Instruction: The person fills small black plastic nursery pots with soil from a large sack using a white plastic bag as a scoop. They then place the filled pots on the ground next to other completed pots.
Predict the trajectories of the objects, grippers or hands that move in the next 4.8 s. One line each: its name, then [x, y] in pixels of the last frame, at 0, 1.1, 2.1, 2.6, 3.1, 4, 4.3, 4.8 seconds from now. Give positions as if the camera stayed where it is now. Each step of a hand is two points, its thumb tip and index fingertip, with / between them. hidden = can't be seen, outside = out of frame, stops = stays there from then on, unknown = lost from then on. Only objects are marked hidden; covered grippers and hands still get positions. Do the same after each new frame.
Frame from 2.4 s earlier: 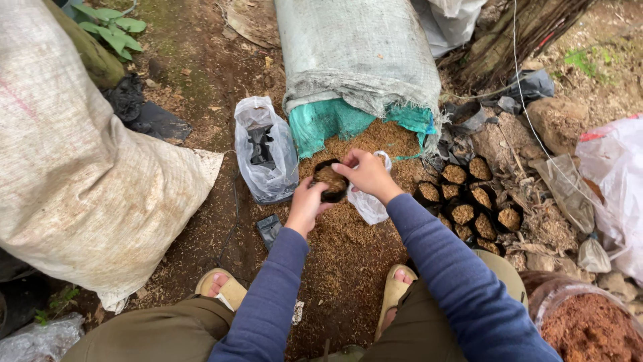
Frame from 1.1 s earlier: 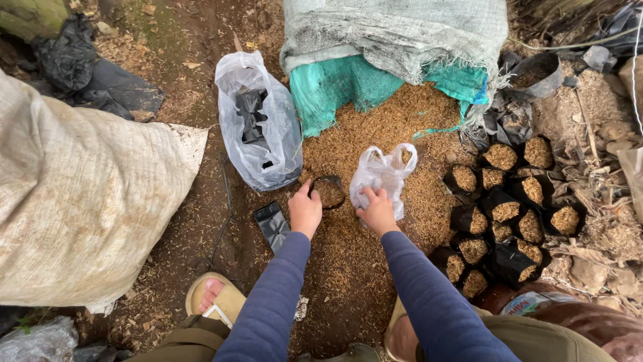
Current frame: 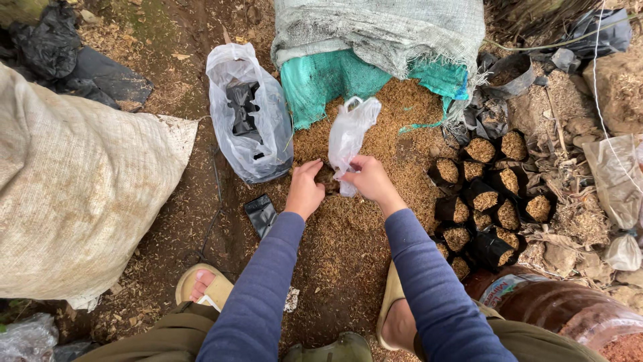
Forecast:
filled black nursery pot: [328, 179] [326, 173] [332, 185] [474, 182] [509, 220] [501, 221] stops
small white plastic bag: [349, 141] [377, 170] stops
stack of flat black nursery pots: [262, 215] [262, 215] [262, 215] [262, 215] [262, 215] [260, 212] [267, 211] [275, 134]
left hand: [318, 186]/[320, 164] [317, 177]/[309, 160] [319, 176]/[311, 167] [339, 186]/[332, 188] [316, 191]/[315, 186] [285, 220]/[253, 212] [276, 204]/[247, 195] [267, 118]/[246, 86]
right hand: [337, 177]/[339, 167] [338, 163]/[338, 170] [335, 178]/[335, 175] [460, 188]/[455, 187] [502, 230]/[492, 227] [317, 193]/[319, 195] [301, 190]/[304, 190] [291, 99]/[275, 108]

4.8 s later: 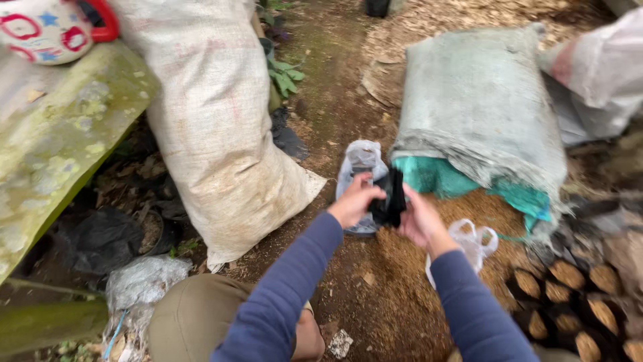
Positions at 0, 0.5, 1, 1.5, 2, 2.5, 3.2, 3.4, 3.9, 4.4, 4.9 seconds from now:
stack of flat black nursery pots: [388, 198] [418, 191] [408, 193] [410, 194] [408, 193] [409, 192] [411, 195] [409, 196] [408, 198] [409, 210] [406, 216]
left hand: [383, 192]/[374, 172] [420, 174]/[419, 164] [410, 178]/[414, 170] [415, 184]/[416, 171] [414, 183]/[414, 170] [414, 183]/[416, 170] [420, 189]/[419, 173] [420, 189]/[418, 171] [420, 192]/[414, 172] [415, 203]/[407, 176] [413, 211]/[410, 192]
right hand: [403, 184]/[389, 189] [427, 206]/[436, 191] [414, 208]/[420, 195] [417, 208]/[418, 203] [415, 209]/[417, 203] [417, 208]/[418, 203] [417, 206]/[421, 203] [418, 206]/[422, 203] [420, 205]/[423, 206] [428, 210]/[435, 211] [434, 208]/[439, 214]

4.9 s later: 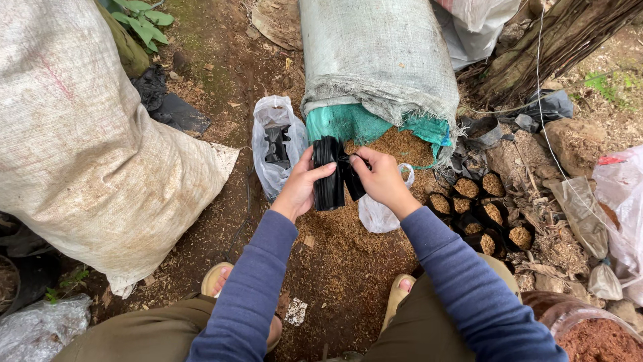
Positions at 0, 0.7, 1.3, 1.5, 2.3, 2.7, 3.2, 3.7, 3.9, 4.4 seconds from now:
stack of flat black nursery pots: [328, 173] [300, 175] [311, 174] [313, 173] [308, 181] [303, 192] [285, 212] [300, 222] stops
empty black nursery pot: [353, 178] [367, 178] [355, 202] [355, 202] [355, 202] [355, 202] [355, 202] [355, 202] [355, 202] hidden
empty black nursery pot: hidden hidden hidden hidden [339, 183] [337, 195] [345, 193] [333, 192] [330, 191] [324, 178]
left hand: [333, 165]/[325, 145] [300, 165]/[297, 154] [319, 165]/[308, 148] [319, 166]/[307, 148] [318, 184]/[302, 153] [311, 195]/[295, 169] [295, 216]/[274, 192] [332, 208]/[321, 184] [321, 192]/[317, 189] [303, 181]/[295, 185]
right hand: [353, 158]/[357, 162] [367, 165]/[378, 165] [328, 180]/[332, 179] [329, 180]/[332, 179] [347, 162]/[351, 162] [352, 172]/[354, 172] [357, 174]/[362, 177] [347, 177]/[349, 184] [335, 173]/[343, 181] [346, 176]/[351, 168]

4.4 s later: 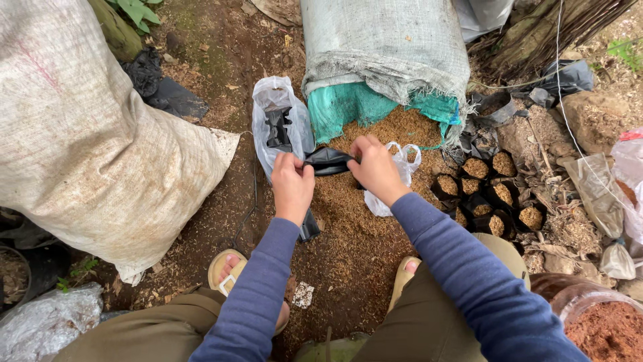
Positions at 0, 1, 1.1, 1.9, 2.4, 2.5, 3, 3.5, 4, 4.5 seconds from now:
empty black nursery pot: [328, 161] [340, 141] [343, 139] [354, 145] [353, 146] [353, 147] [351, 149] [352, 163] [356, 169] [340, 156]
left hand: [305, 165]/[298, 169] [339, 164]/[333, 159] [340, 165]/[335, 161] [341, 169]/[338, 167] [343, 172]/[340, 167] [343, 171]/[339, 166] [345, 173]/[342, 170] [328, 161]/[327, 162] [318, 176]/[309, 181] [306, 249]/[318, 234]
right hand: [350, 158]/[355, 150] [344, 141]/[342, 134] [352, 137]/[350, 130] [345, 151]/[342, 148] [346, 152]/[341, 155] [346, 149]/[341, 151] [349, 159]/[340, 155] [346, 164]/[342, 160] [357, 176]/[359, 174] [341, 165]/[337, 159]

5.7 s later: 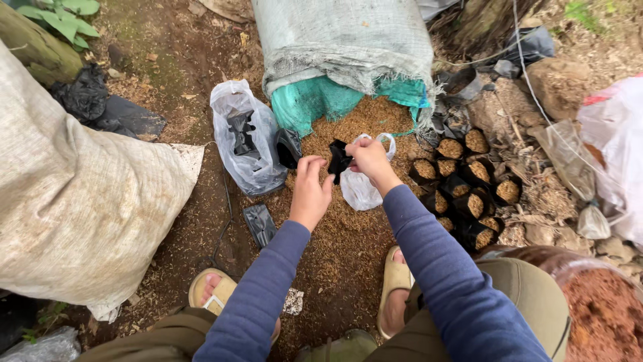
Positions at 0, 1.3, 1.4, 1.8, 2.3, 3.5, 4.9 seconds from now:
empty black nursery pot: [340, 161] [322, 171] [317, 171] [323, 176] [321, 167] [329, 178] [292, 230]
left hand: [332, 176]/[324, 162] [304, 178]/[297, 160] [300, 175]/[292, 160] [306, 186]/[303, 173] [310, 187]/[303, 174] [321, 199]/[327, 194] [285, 232]/[284, 217]
right hand: [346, 147]/[348, 151] [344, 166]/[353, 156] [329, 175]/[338, 164] [318, 189]/[314, 185] [317, 186]/[320, 171] [332, 195]/[330, 192] [343, 195]/[355, 166]

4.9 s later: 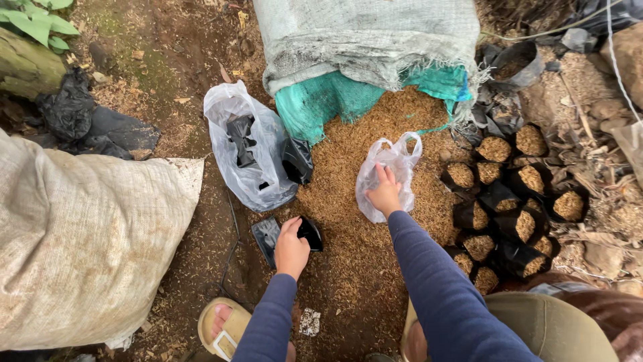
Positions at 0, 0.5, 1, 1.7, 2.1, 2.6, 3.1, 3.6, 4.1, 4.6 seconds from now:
small white plastic bag: [385, 181] [368, 187] [367, 190] [319, 219] [348, 215] [407, 161] [384, 108] [375, 115] [366, 122] [406, 120]
empty black nursery pot: [308, 234] [308, 233] [316, 214] [273, 224] [275, 226] [333, 224] [356, 165] [351, 146] [341, 156] [342, 152]
left hand: [300, 237]/[299, 220] [297, 234]/[298, 223] [301, 218]/[303, 204] [260, 227]/[263, 217] [261, 229]/[264, 218] [319, 221]/[329, 211] [348, 144]/[362, 124] [335, 129]/[350, 96] [328, 138]/[346, 97] [329, 135]/[348, 94]
right hand: [364, 191]/[378, 158] [346, 202]/[359, 167] [343, 204]/[350, 174] [316, 246]/[308, 231] [350, 229]/[339, 216] [397, 165]/[401, 157] [376, 104]/[379, 94] [366, 109]/[374, 90] [357, 124]/[351, 117] [395, 129]/[397, 110]

